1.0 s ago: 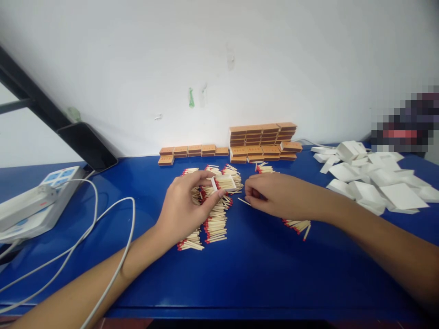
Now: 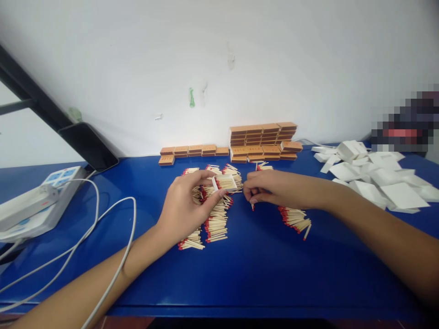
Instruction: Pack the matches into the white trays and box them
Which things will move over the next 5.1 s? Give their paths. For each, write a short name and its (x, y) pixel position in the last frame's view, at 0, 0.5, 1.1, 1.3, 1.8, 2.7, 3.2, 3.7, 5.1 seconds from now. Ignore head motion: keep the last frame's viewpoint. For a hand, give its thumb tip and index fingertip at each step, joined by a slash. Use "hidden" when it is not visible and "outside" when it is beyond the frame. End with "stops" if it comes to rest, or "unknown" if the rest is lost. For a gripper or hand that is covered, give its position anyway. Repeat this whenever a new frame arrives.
white tray filled with matches: (225, 184) (225, 183) (232, 190) (232, 189) (233, 190) (221, 177) (221, 179) (229, 186) (222, 180)
red-tipped match: (252, 205) (252, 203) (231, 186) hidden hidden hidden hidden hidden hidden
red-tipped match: hidden hidden hidden hidden hidden (239, 195) (242, 195) (230, 188) hidden
left hand: (225, 192)/(217, 179) (224, 192)/(216, 179) (229, 199)/(223, 183) (231, 198)/(224, 183) (233, 198)/(226, 183) (220, 185)/(213, 174) (221, 186)/(213, 175) (229, 196)/(220, 182) (221, 188)/(214, 178)
right hand: (254, 198)/(252, 204) (258, 198)/(262, 201) (235, 183)/(239, 186) (234, 181)/(242, 185) (231, 181)/(240, 186) (247, 192)/(249, 195) (249, 188)/(251, 193) (236, 186)/(239, 191) (248, 188)/(253, 193)

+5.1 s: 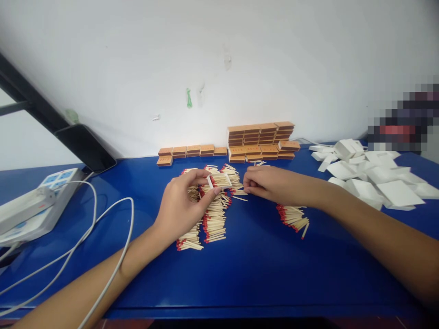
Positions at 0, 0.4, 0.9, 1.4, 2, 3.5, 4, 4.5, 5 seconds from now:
white tray filled with matches: (219, 181) (222, 185) (227, 187) (221, 182) (222, 183) stops
red-tipped match: (240, 190) (235, 179) (228, 187) hidden hidden hidden hidden hidden hidden
left hand: (219, 189)/(211, 179) (222, 192)/(215, 180) (227, 196)/(219, 182) (221, 189)/(213, 179) (222, 191)/(214, 179) stops
right hand: (246, 189)/(251, 193) (242, 176)/(247, 180) (234, 185)/(236, 189) (249, 192)/(249, 194) (252, 197)/(252, 199) (242, 178)/(245, 184) (250, 193)/(249, 197) (247, 192)/(248, 193) (251, 191)/(252, 195)

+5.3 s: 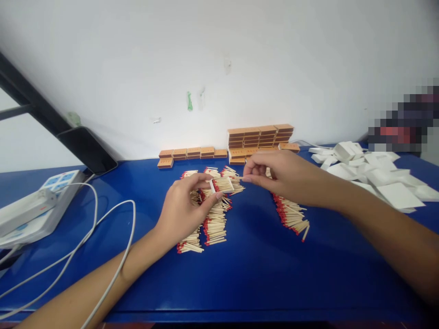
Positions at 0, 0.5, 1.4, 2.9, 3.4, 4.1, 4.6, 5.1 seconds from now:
white tray filled with matches: (222, 186) (230, 192) (224, 185) (222, 182) (218, 204) (206, 221) (199, 225) (199, 216)
orange matchbox sleeve: (289, 146) (289, 146) hidden (246, 173) (229, 196) (220, 214) (210, 222) (194, 207)
red-tipped match: (239, 178) (232, 190) hidden hidden hidden hidden hidden hidden
left hand: (222, 194)/(214, 182) (231, 202)/(222, 186) (222, 193)/(214, 181) (220, 192)/(213, 177) (233, 219)/(221, 191) (222, 243)/(236, 191) (202, 247)/(233, 213) (194, 196)/(233, 191)
right hand: (245, 178)/(249, 183) (237, 187)/(242, 190) (268, 143)/(270, 143) (243, 189)/(238, 171) (230, 210)/(219, 187) (224, 232)/(214, 200) (218, 249)/(206, 210) (209, 228)/(199, 191)

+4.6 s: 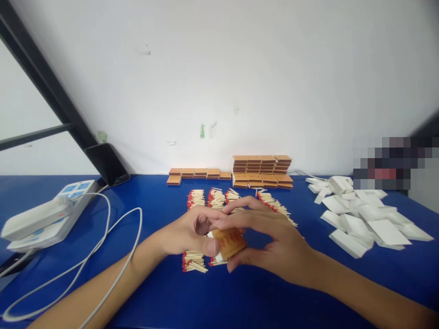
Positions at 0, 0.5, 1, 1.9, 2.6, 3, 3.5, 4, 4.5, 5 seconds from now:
orange matchbox sleeve: (229, 243) (224, 230) (231, 236) hidden hidden hidden hidden hidden (226, 172) (226, 172)
left hand: (219, 263)/(240, 237) (214, 220)/(241, 217) (220, 229)/(247, 226) (201, 191)/(199, 187) (204, 195)/(203, 190) (204, 194)/(203, 191) (204, 195)/(204, 191) (204, 195)/(204, 191) (206, 196)/(207, 196) (210, 200)/(211, 200)
right hand: (227, 268)/(219, 232) (220, 248)/(215, 216) (223, 251)/(220, 218) (224, 172)/(223, 172) (222, 175)/(224, 173) (223, 173)/(224, 175) (216, 178)/(220, 173) (222, 169)/(225, 166) (289, 177)/(290, 181) (313, 183)/(323, 185)

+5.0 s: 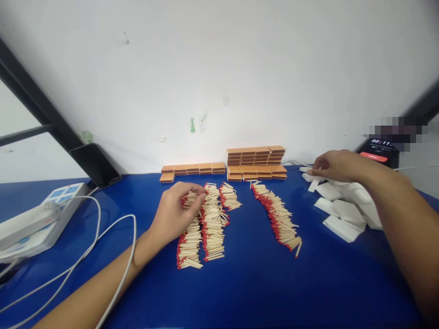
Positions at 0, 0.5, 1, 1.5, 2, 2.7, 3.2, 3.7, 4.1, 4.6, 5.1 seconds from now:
white matchbox tray: (310, 175) (301, 170) (220, 207) (216, 202) (218, 202) (218, 203) (220, 204) (225, 212) (228, 214) stops
red-tipped match: hidden hidden hidden hidden hidden (256, 184) (242, 187) (225, 213) (229, 219) (230, 219) hidden
left hand: (203, 195)/(204, 194) (206, 199)/(208, 197) (221, 217)/(225, 205) (218, 210)/(218, 194) (219, 211)/(218, 193) (221, 213)/(218, 194) (223, 215)/(221, 196) (231, 223)/(229, 203) (231, 227)/(230, 202) (231, 228)/(230, 203) (231, 229)/(231, 206)
right hand: (306, 172)/(316, 174) (297, 175)/(290, 166) (233, 220)/(213, 221) (260, 177)/(253, 179) (260, 178)/(255, 181) (255, 181)/(260, 185) (246, 185)/(250, 190) (226, 209)/(230, 212) (236, 200)/(241, 204) (254, 176)/(258, 181) (259, 184)/(261, 187)

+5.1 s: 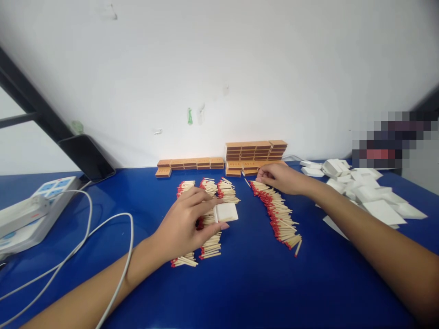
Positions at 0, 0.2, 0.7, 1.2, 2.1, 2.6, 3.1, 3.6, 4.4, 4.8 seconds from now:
red-tipped match: hidden hidden hidden (256, 178) (247, 185) (245, 207) (247, 209) (235, 204) hidden hidden
red-tipped match: hidden hidden hidden hidden (247, 186) (243, 205) stops
right hand: (258, 180)/(260, 183) (259, 182)/(261, 183) (258, 183)/(263, 183) (260, 180)/(263, 180) (252, 187)/(257, 190) (253, 204)/(255, 207) (252, 208)/(257, 210) (240, 202)/(246, 206) (252, 181)/(255, 186) (256, 176)/(253, 177)

